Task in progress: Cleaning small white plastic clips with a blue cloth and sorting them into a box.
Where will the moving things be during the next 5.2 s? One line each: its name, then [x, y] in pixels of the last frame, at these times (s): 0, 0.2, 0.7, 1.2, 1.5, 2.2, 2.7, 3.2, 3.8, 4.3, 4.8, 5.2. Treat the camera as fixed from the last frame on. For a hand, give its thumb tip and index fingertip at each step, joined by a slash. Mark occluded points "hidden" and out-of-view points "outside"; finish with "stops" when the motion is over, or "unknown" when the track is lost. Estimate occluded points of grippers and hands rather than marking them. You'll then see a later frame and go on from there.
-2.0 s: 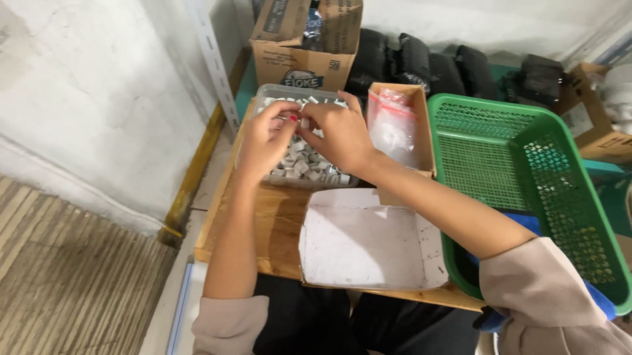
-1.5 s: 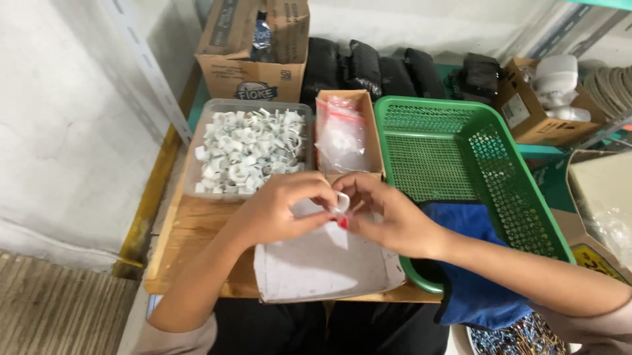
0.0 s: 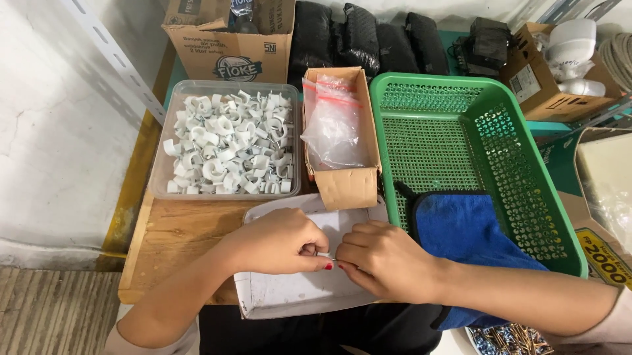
left hand: [329, 264]/[295, 259] [329, 263]/[296, 262] [328, 262]/[302, 262] [325, 259]/[301, 265] [322, 259]/[302, 264] [313, 259]/[287, 262] [318, 267]/[297, 270] [289, 242]/[297, 261] [248, 172]/[253, 162] [238, 166]/[255, 151] [244, 169]/[254, 132] [296, 195]/[301, 159]
right hand: [341, 262]/[344, 264] [339, 262]/[345, 264] [337, 275]/[350, 263] [343, 263]/[352, 261] [343, 266]/[352, 259] [349, 269]/[358, 266] [341, 269]/[339, 252] [341, 272]/[342, 253] [342, 272]/[340, 252] [288, 202]/[289, 195] [269, 159]/[263, 154] [313, 186]/[309, 170]

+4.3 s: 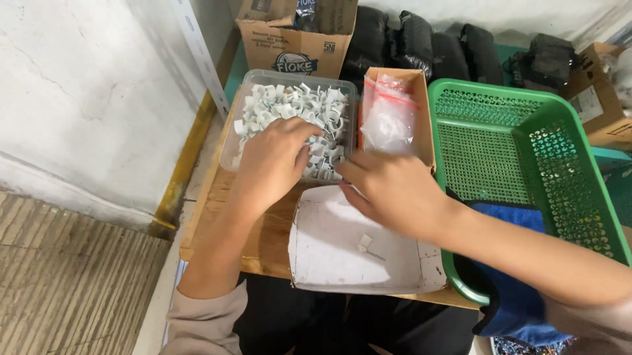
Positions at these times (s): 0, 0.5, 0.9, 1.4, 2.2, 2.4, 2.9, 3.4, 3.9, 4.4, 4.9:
white plastic cable clip: hidden hidden [370, 168] [384, 215] [367, 204] [369, 199] [374, 205] [381, 205] [376, 215] [376, 199] [376, 202]
left hand: [303, 148]/[319, 137] [307, 152]/[320, 119] [361, 178]/[372, 144] [378, 231]/[371, 220] [375, 217]/[362, 209] [377, 214]/[364, 213] [369, 219]/[375, 208] [373, 216]/[376, 210] [370, 221]/[350, 225] [370, 210]/[371, 211] [370, 208]/[349, 214]
right hand: [347, 186]/[348, 180] [327, 147]/[322, 142] [374, 173]/[372, 157] [384, 218]/[385, 207] [389, 204]/[380, 206] [386, 210]/[384, 214] [384, 214]/[380, 217] [388, 211]/[394, 223] [387, 220]/[388, 226] [391, 207]/[395, 219] [386, 209]/[392, 218]

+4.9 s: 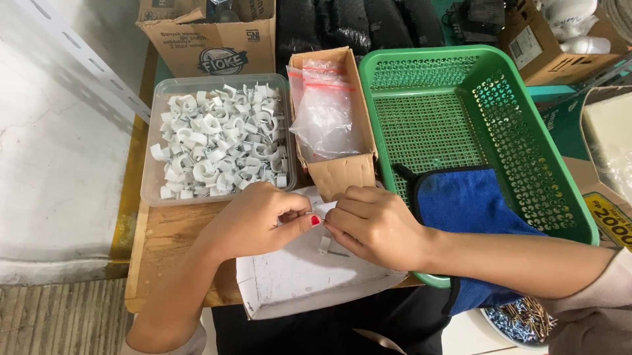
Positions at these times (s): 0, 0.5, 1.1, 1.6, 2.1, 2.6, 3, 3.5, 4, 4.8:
white plastic cable clip: [318, 211] [318, 207] [314, 210] [318, 211] [316, 211] [318, 209] [320, 212] [313, 234] [313, 225] [319, 225]
left hand: [313, 218]/[293, 229] [318, 222]/[301, 228] [315, 215]/[293, 224] [315, 218]/[292, 229] [312, 217]/[299, 228] [311, 215]/[289, 233] [310, 230]/[320, 204] [310, 229]/[299, 236] [313, 216]/[313, 224] [318, 219]/[316, 225]

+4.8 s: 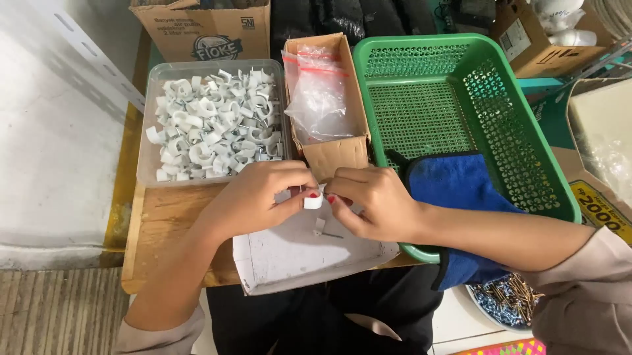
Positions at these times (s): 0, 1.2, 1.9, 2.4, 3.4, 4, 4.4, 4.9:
white plastic cable clip: [313, 200] [311, 196] [307, 196] [301, 190] [310, 228] [298, 226] stops
thin steel nail: hidden hidden [320, 194] [318, 190] [329, 219] stops
left hand: [312, 193]/[311, 200] [310, 187]/[315, 192] [303, 190]/[289, 203] [299, 190]/[294, 201] [304, 227]/[300, 226] [294, 225]/[294, 222] [309, 211]/[318, 203] [238, 152]/[247, 127]
right hand: [327, 193]/[331, 203] [330, 184]/[328, 195] [325, 192]/[323, 195] [326, 189]/[325, 192] [341, 210]/[346, 213] [346, 212]/[340, 211] [341, 205]/[333, 211] [316, 204]/[316, 206]

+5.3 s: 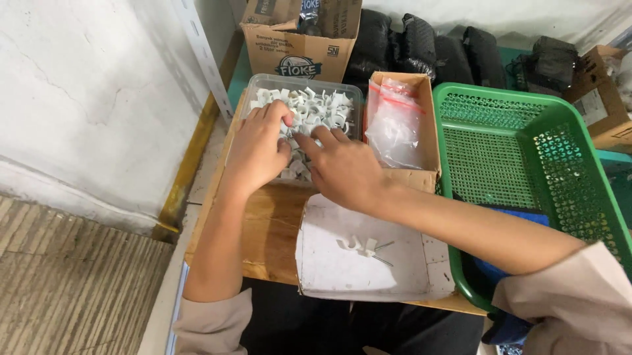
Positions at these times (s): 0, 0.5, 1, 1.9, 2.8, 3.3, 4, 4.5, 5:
white plastic cable clip: hidden hidden [328, 152] [380, 231] [361, 260] [377, 238] [360, 234] [365, 243] [368, 239]
thin steel nail: hidden hidden hidden [391, 229] hidden hidden [381, 241] [380, 247] hidden
left hand: [284, 143]/[287, 128] [299, 139]/[309, 124] [302, 135]/[319, 128] [374, 244]/[365, 235] [369, 259]/[352, 266] [376, 249]/[358, 242] [358, 244]/[346, 240] [355, 240]/[354, 246] [360, 235]/[357, 239]
right hand: [316, 168]/[302, 142] [311, 143]/[312, 140] [329, 156]/[326, 149] [397, 231]/[395, 237] [382, 248]/[385, 263] [391, 241]/[391, 257] [392, 235]/[392, 240] [409, 244]/[395, 248] [394, 245]/[390, 239]

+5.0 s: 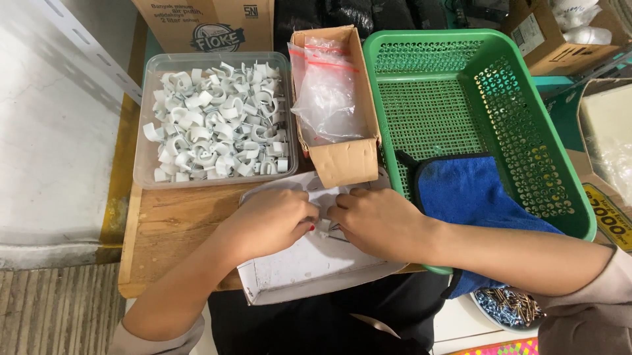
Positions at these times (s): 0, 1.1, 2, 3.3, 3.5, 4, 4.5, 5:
white plastic cable clip: hidden hidden hidden hidden hidden [334, 214] [340, 229] [332, 222]
left hand: [309, 224]/[308, 227] [192, 117]/[197, 83] [192, 99]/[200, 86] [341, 234]/[335, 223] [335, 259]/[325, 272] [345, 228]/[353, 198] [344, 242]/[344, 228] [338, 224]/[329, 224]
right hand: [347, 224]/[342, 219] [268, 119]/[232, 115] [228, 116]/[228, 122] [344, 222]/[348, 241] [342, 246]/[351, 260] [351, 215]/[368, 241] [351, 225]/[367, 247] [353, 209]/[361, 240]

